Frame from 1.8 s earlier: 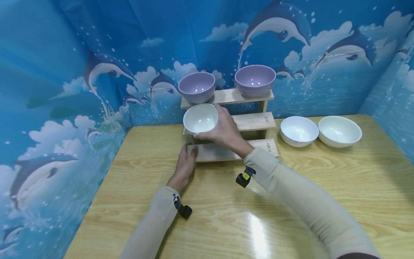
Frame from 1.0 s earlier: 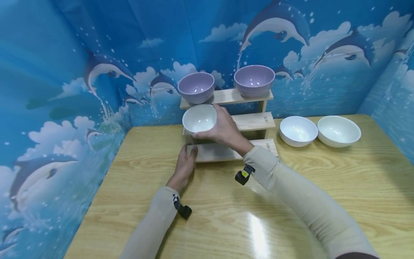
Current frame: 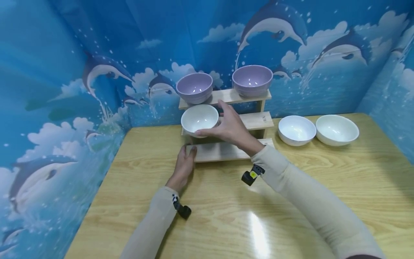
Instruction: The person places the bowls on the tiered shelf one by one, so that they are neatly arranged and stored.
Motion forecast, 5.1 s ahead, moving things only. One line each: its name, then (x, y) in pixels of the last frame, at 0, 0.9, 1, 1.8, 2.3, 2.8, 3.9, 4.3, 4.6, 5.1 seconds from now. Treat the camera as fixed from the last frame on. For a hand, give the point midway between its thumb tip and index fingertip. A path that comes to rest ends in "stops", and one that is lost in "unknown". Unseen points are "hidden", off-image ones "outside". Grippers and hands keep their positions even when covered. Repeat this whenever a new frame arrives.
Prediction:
right hand: (208, 114) (234, 116) (240, 116) (285, 120) (314, 120) (339, 121) (342, 131) (337, 131) stops

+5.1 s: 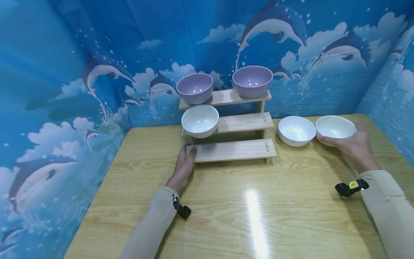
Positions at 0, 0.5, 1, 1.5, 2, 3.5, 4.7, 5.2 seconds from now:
pale green-white ceramic bowl: (336, 129) (340, 129) (345, 124) (339, 121) (323, 119) (279, 119) (262, 117) (259, 116)
right hand: (334, 130) (340, 129) (345, 123) (342, 120) (327, 119) (281, 118) (265, 115) (262, 113)

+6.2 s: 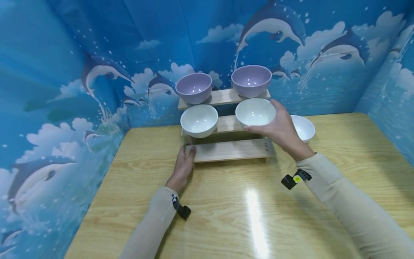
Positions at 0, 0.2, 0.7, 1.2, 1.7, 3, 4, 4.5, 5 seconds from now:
right hand: (256, 112) (258, 111) (265, 108) (282, 104) (299, 107) (304, 127) (297, 129) (298, 130) (301, 128)

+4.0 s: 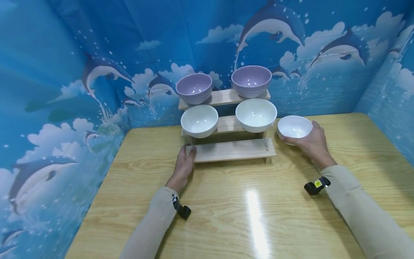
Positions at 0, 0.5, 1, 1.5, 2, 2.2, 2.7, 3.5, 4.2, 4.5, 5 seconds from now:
bright white bowl: (295, 129) (294, 128) (298, 129) (298, 133) (297, 140) (294, 144) (284, 152) (257, 155) (244, 153) (238, 153) (233, 153)
right hand: (297, 129) (298, 130) (301, 128) (302, 132) (300, 138) (300, 141) (289, 149) (262, 154) (247, 154) (243, 154) (237, 153)

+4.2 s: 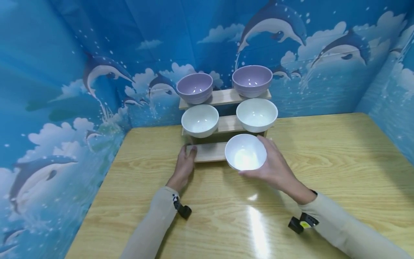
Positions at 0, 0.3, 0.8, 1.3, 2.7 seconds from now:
bright white bowl: (246, 153) (240, 153) (235, 153) (231, 151) (229, 148)
right hand: (247, 154) (244, 154) (238, 153) (235, 151) (231, 147)

